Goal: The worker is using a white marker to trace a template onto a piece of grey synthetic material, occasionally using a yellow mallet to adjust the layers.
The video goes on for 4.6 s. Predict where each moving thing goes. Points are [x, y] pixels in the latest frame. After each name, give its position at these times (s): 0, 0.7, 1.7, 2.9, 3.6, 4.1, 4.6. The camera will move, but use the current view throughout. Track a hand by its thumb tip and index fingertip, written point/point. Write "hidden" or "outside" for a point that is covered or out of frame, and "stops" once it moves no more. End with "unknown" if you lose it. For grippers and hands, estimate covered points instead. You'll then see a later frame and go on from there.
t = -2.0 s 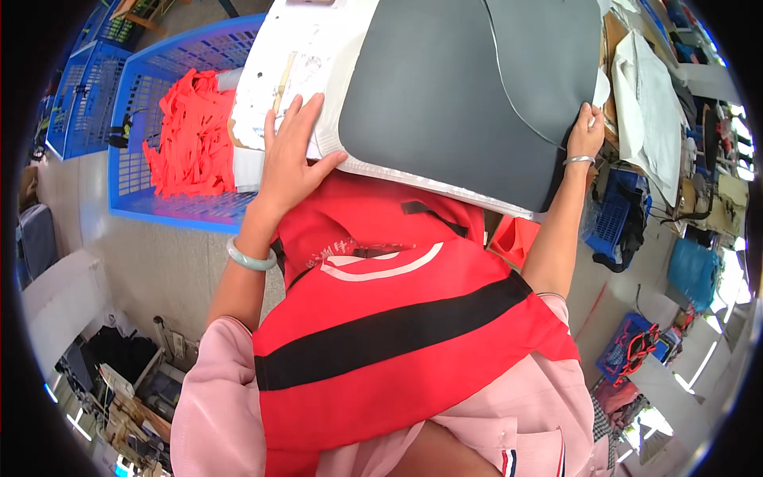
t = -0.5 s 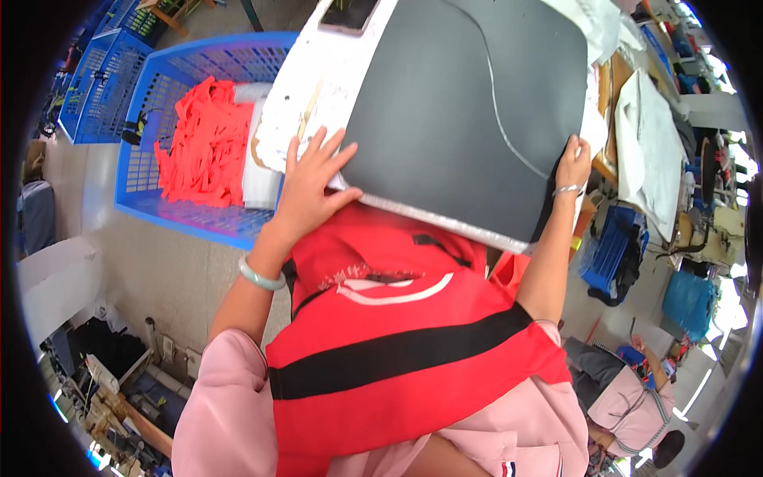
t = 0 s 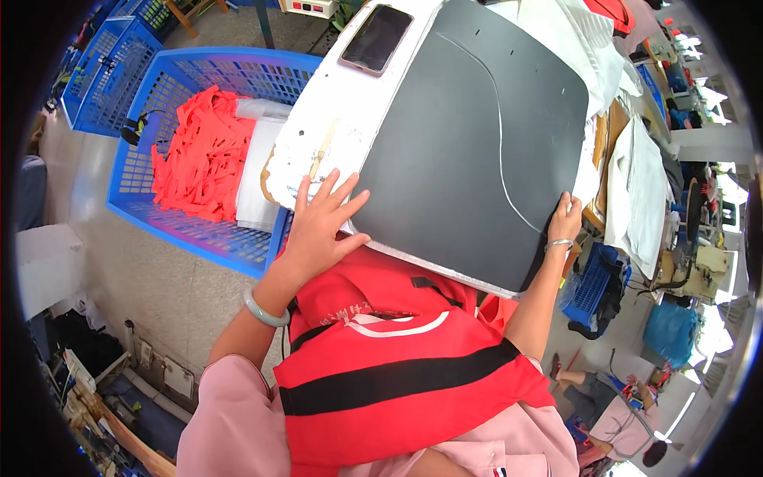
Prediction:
grey template with curved slot: [475, 149] [477, 149] [477, 195] [490, 154] [498, 135] stops
white marker pen: [570, 205] [566, 205] [559, 188] hidden [589, 184] [463, 35] [463, 38]
left hand: [362, 238]/[367, 195] [361, 242]/[364, 201] [352, 226]/[358, 185] [439, 87]/[437, 60] [453, 114]/[446, 80] [463, 116]/[457, 80] [461, 116]/[454, 82]
right hand: [567, 193]/[568, 198] [563, 193]/[566, 197] [562, 184]/[564, 194] [540, 180]/[548, 185] [595, 168]/[573, 170] [457, 30]/[451, 32] [457, 36]/[454, 42]

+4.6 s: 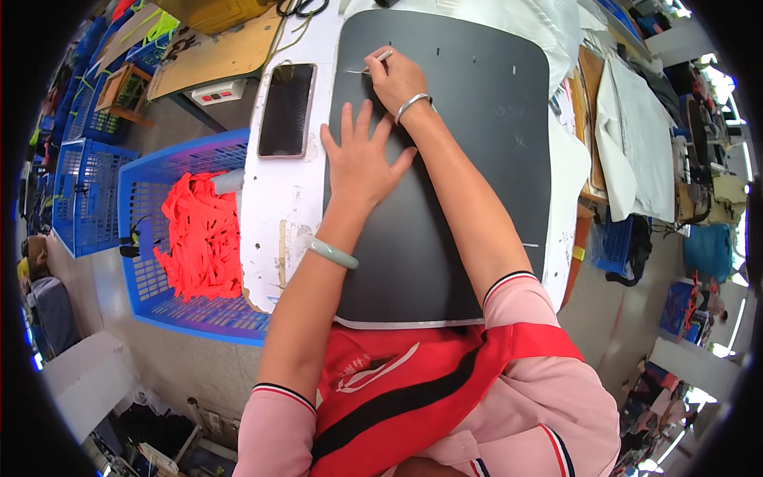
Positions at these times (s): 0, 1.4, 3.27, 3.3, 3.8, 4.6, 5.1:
grey template with curved slot: [451, 161] [451, 161] [466, 171] [467, 175] [545, 222] [542, 240] [578, 240]
white marker pen: [380, 58] [366, 60] [551, 196] [552, 198] [602, 276] [599, 297] [642, 327]
white patterned fabric sheet: [405, 324] [405, 324] [405, 324] [405, 324] [405, 324] [419, 162] [429, 183]
left hand: [409, 151]/[389, 115] [407, 150]/[387, 114] [408, 161]/[383, 114] [408, 162]/[383, 115] [400, 298]/[418, 241] [401, 283]/[403, 269] [462, 172]/[446, 166]
right hand: [373, 61]/[373, 66] [363, 58]/[362, 61] [543, 192]/[546, 186] [539, 195]/[539, 185] [595, 264]/[593, 244] [594, 289]/[598, 277] [635, 312]/[641, 293]

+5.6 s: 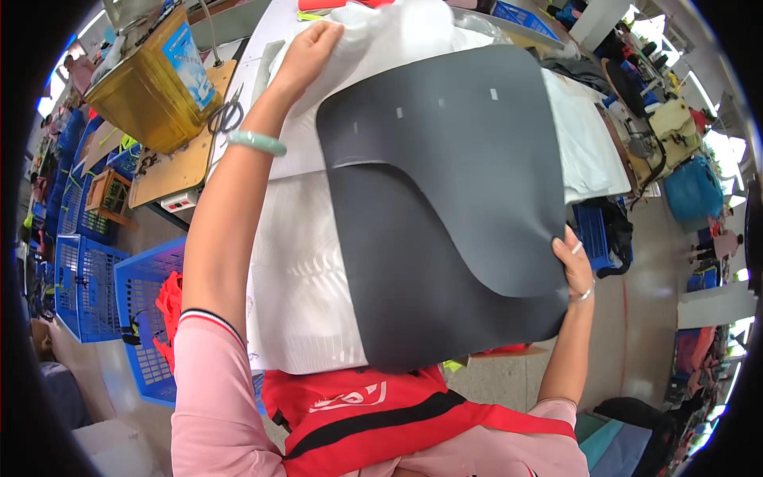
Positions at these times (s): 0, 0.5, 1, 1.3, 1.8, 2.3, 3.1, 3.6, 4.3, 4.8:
grey template with curved slot: [447, 209] [423, 164] [429, 167] [413, 153] [403, 145] [412, 158] [388, 223] [365, 236] [341, 277] [338, 280]
white marker pen: [577, 248] [540, 180] [548, 177] [532, 156] [520, 145] [532, 179] [507, 231] [479, 207] [472, 206] [466, 209]
yellow hammer with black grip: [290, 83] [290, 83] [310, 56] [275, 56] [289, 90] [312, 51] [287, 85] stops
white patterned fabric sheet: [387, 42] [347, 35] stops
left hand: [338, 29]/[341, 38] [247, 91]/[252, 94] [292, 80]/[288, 81] [267, 77]/[257, 84] [256, 133]/[247, 132] [303, 70]/[287, 75] [278, 266]/[274, 244] [301, 353]/[268, 314] [298, 362]/[271, 327] [297, 362]/[276, 330]
right hand: [557, 239]/[549, 216] [521, 170]/[515, 157] [529, 168]/[524, 158] [513, 149]/[507, 141] [498, 137]/[492, 131] [512, 169]/[509, 159] [493, 221]/[488, 216] [466, 199]/[473, 192] [457, 197]/[466, 189] [451, 199]/[460, 191]

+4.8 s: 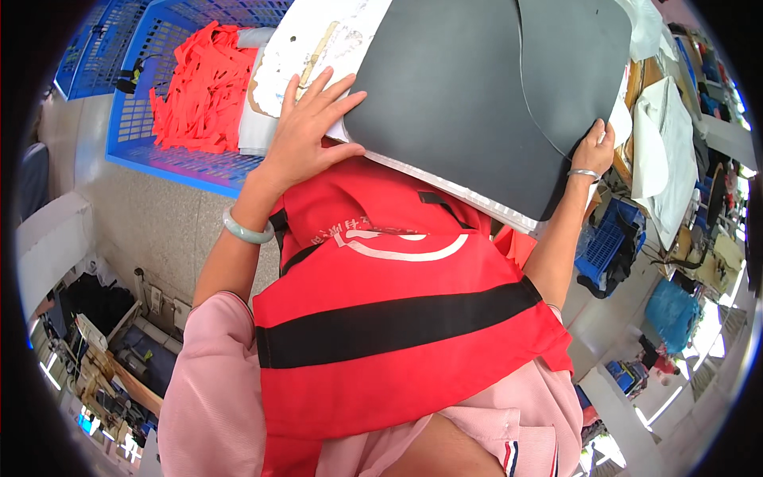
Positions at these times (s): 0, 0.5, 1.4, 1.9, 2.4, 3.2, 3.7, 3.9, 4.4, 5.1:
grey template with curved slot: [491, 89] [490, 89] [495, 58] [495, 57] [492, 58] [493, 66] [506, 58] stops
white marker pen: [601, 137] [599, 134] [595, 149] [593, 146] [581, 139] [584, 142] outside outside outside [590, 134]
left hand: [356, 147]/[364, 94] [357, 143]/[364, 94] [363, 154]/[365, 108] [362, 152]/[366, 108] [358, 152]/[363, 105] [483, 32]/outside [483, 34]/outside [483, 32]/outside [480, 33]/outside [476, 31]/outside
right hand: [601, 120]/[604, 120] [599, 118]/[603, 121] [594, 134]/[600, 137] [592, 131]/[596, 132] [580, 130]/[594, 129] [585, 135]/[594, 132] outside outside outside [585, 121]/[576, 131]

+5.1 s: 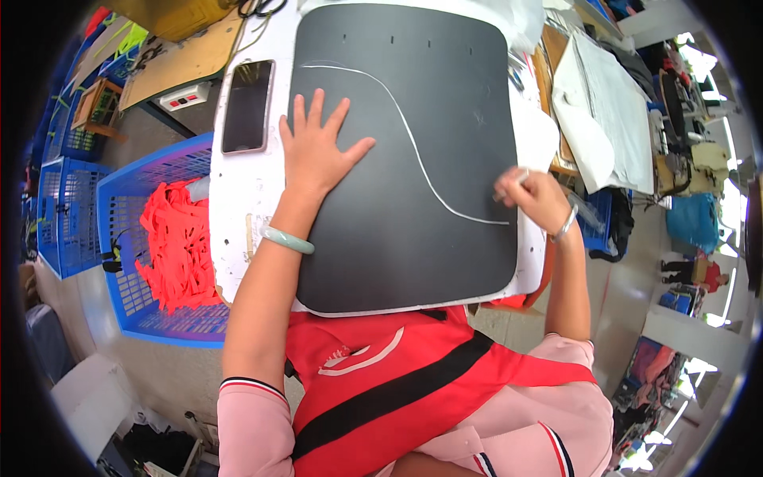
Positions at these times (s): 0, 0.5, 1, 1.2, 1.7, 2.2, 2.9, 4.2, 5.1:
grey template with curved slot: [403, 155] [403, 155] [403, 155] [403, 155] [403, 155] [403, 155] [422, 211] [521, 227] [520, 233]
white marker pen: [515, 182] [327, 52] [324, 51] [332, 53] [468, 199] [531, 175] hidden [611, 266] [613, 270]
white patterned fabric sheet: [399, 310] [399, 310] [399, 310] [399, 310] [399, 310] [399, 310] [399, 310] [381, 210] [382, 221]
left hand: [369, 140]/[347, 100] [372, 141]/[349, 101] [372, 142]/[349, 102] [367, 141]/[346, 100] [362, 137]/[341, 97] [362, 137]/[341, 93] [371, 129]/[348, 81] [390, 260]/[383, 252] [392, 254]/[383, 249]
right hand: [505, 174]/[502, 185] [321, 50]/[320, 56] [318, 49]/[314, 55] [330, 55]/[328, 59] [464, 198]/[464, 198] [530, 178]/[522, 170] [528, 158]/[522, 154] [602, 252]/[603, 237] [604, 256]/[606, 240]

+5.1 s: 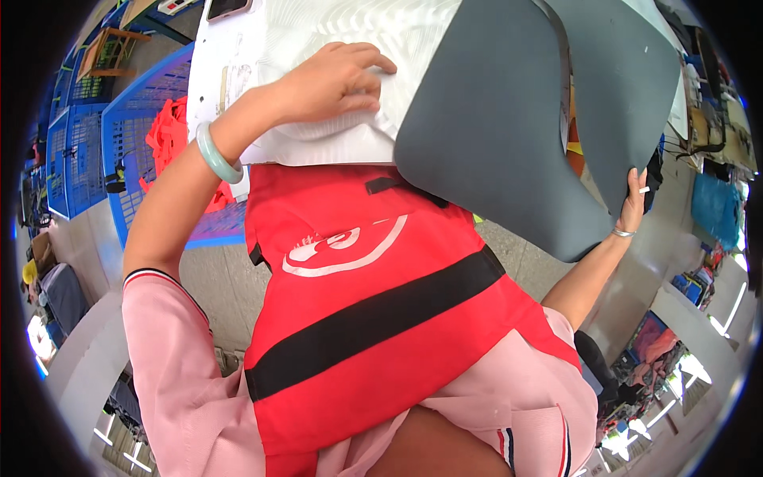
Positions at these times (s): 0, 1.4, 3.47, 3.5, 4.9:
grey template with curved slot: [536, 113] outside [500, 3] [500, 2] outside
white marker pen: [644, 190] [622, 46] hidden hidden [641, 46]
white patterned fabric sheet: [346, 36] outside outside outside outside
left hand: [374, 102]/[363, 97] outside outside outside outside
right hand: [634, 169]/[636, 154] [605, 25]/[595, 14] [624, 40]/[619, 38] [625, 43]/[620, 41] [625, 24]/[621, 24]

